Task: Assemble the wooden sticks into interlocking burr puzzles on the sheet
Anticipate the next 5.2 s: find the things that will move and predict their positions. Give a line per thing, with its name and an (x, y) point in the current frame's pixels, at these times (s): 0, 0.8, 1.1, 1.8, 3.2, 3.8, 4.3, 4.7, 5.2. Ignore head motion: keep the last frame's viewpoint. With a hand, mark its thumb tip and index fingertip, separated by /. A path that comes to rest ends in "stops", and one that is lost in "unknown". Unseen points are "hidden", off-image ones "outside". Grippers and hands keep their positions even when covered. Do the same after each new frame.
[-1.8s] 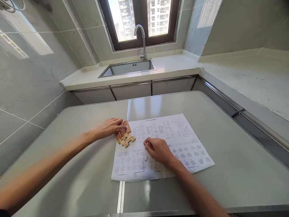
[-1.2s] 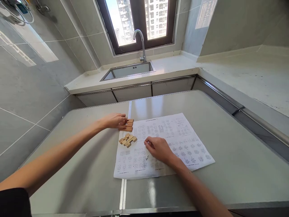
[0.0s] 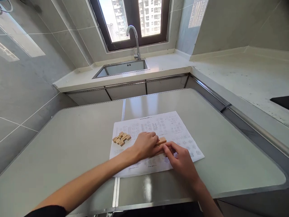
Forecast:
dark wooden slat with closed slot: (160, 141) (158, 146) (154, 145) (145, 141) (150, 147) (148, 143) (155, 153) (154, 156) (155, 159)
dark notched slat marked 3: (158, 152) (160, 161) (159, 162) (154, 164) (150, 154) (147, 153) (149, 151) (151, 153) (151, 154)
left hand: (163, 147)/(154, 146) (154, 149)/(150, 147) (150, 146)/(148, 148) (141, 142)/(142, 146) (143, 151)/(145, 152) (140, 149)/(142, 146) (145, 158)/(147, 158) (143, 158)/(147, 162) (145, 161)/(148, 163)
right hand: (164, 146)/(162, 152) (160, 163)/(161, 155) (159, 164)/(160, 159) (159, 168)/(158, 169) (147, 151)/(150, 163) (144, 156)/(146, 167) (147, 155)/(147, 165) (146, 159)/(146, 160) (145, 159)/(145, 161)

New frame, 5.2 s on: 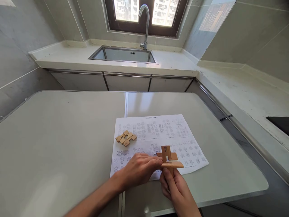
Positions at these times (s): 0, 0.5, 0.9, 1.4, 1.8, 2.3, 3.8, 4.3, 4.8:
dark wooden slat with closed slot: (172, 165) (171, 164) (171, 164) (155, 140) (150, 135) (160, 148) (162, 173) (161, 169) (161, 174)
dark notched slat marked 3: (167, 159) (166, 158) (167, 158) (154, 143) (153, 137) (159, 143) (160, 163) (161, 169) (159, 171)
dark notched wooden slat: (172, 156) (172, 156) (172, 156) (172, 156) (166, 158) (173, 155) (168, 171) (164, 167) (161, 173)
left hand: (159, 167)/(163, 169) (158, 164)/(159, 169) (158, 164)/(158, 169) (150, 143)/(149, 147) (147, 139)/(149, 142) (154, 150)/(153, 151) (156, 182)/(164, 147) (163, 199)/(165, 149) (164, 198)/(166, 152)
right hand: (164, 166)/(157, 166) (163, 166)/(158, 173) (163, 165)/(159, 175) (165, 167)/(163, 165) (172, 162)/(170, 154) (178, 159)/(175, 160) (173, 166)/(166, 166) (171, 164)/(164, 163) (168, 168)/(162, 168)

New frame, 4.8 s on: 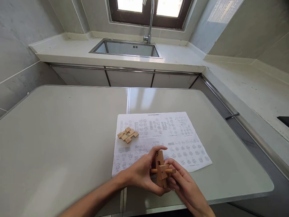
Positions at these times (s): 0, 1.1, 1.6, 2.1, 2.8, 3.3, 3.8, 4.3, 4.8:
dark wooden slat with closed slot: (163, 171) (176, 140) (184, 118) stops
dark notched slat marked 3: (161, 168) (176, 140) (184, 119) stops
dark notched wooden slat: (164, 171) (173, 138) (185, 116) (183, 115) stops
light notched wooden stick: (128, 134) (128, 134) (128, 134) (128, 134) (129, 132) (136, 137) stops
light notched wooden stick: (132, 137) (132, 137) (132, 137) (132, 137) (132, 136) (141, 136) (141, 136) (148, 136) (148, 132)
left hand: (165, 194)/(168, 150) (168, 173)/(162, 139) (160, 163)/(164, 152) (159, 162)/(164, 158) (130, 139)/(132, 135) (120, 135)/(122, 131) (127, 141)/(127, 123) (127, 140)/(126, 124) (127, 140)/(125, 124)
right hand: (171, 165)/(163, 166) (182, 139)/(180, 141) (189, 116)/(192, 119) (180, 130)/(185, 124) (152, 125)/(149, 125) (152, 126)/(148, 126) (143, 138)/(142, 129) (143, 144)/(138, 131) (145, 133)/(141, 129)

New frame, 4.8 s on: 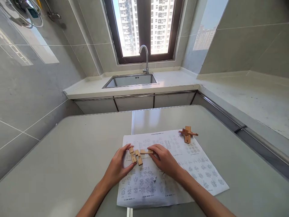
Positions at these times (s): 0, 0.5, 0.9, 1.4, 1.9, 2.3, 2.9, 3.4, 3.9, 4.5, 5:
light notched wooden stick: (133, 155) (139, 151) (144, 152) (146, 157) (146, 158) (146, 159) (141, 151) (138, 150) (136, 147) (134, 146) (141, 153)
light notched wooden stick: (139, 157) (139, 157) (139, 157) (139, 157) (139, 157) (139, 157) (139, 157) (139, 157) (140, 162) (141, 156) (145, 153)
light notched wooden stick: (147, 152) (146, 153) (147, 153) (144, 151) (143, 152) (142, 152) (137, 147) (130, 145) (129, 143) (129, 143) (134, 148)
left hand: (134, 161)/(131, 144) (140, 159)/(135, 142) (144, 159)/(141, 144) (145, 164)/(141, 146) (145, 166)/(141, 148) (145, 165)/(143, 150) (143, 158)/(134, 143) (141, 156)/(131, 142) (139, 153)/(128, 141) (138, 152)/(128, 140) (144, 160)/(134, 145)
right hand: (151, 153)/(146, 149) (150, 153)/(146, 150) (150, 155)/(147, 151) (151, 154)/(146, 151) (149, 154)/(147, 152) (149, 154)/(148, 153) (151, 149)/(149, 151) (146, 165)/(142, 157) (146, 170)/(141, 164) (148, 152)/(148, 150) (150, 152)/(147, 147)

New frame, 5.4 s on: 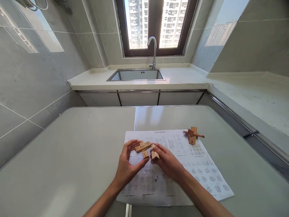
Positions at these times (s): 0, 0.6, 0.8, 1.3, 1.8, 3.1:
light notched wooden stick: (144, 150) (146, 151) (147, 152) (148, 154) (150, 157) (150, 158)
light notched wooden stick: (154, 153) (152, 152) (152, 154) (153, 155) (152, 156) (150, 157)
light notched wooden stick: (143, 147) (144, 148) (146, 149) (146, 150) (148, 153) (147, 157)
left hand: (147, 157)/(138, 142) (148, 158)/(141, 143) (149, 160)/(142, 144) (150, 163)/(143, 145) (149, 165)/(149, 150) (150, 165)/(146, 147)
right hand: (154, 147)/(149, 146) (152, 151)/(146, 151) (151, 153)/(145, 153) (155, 157)/(145, 152) (152, 161)/(147, 150) (154, 151)/(161, 163)

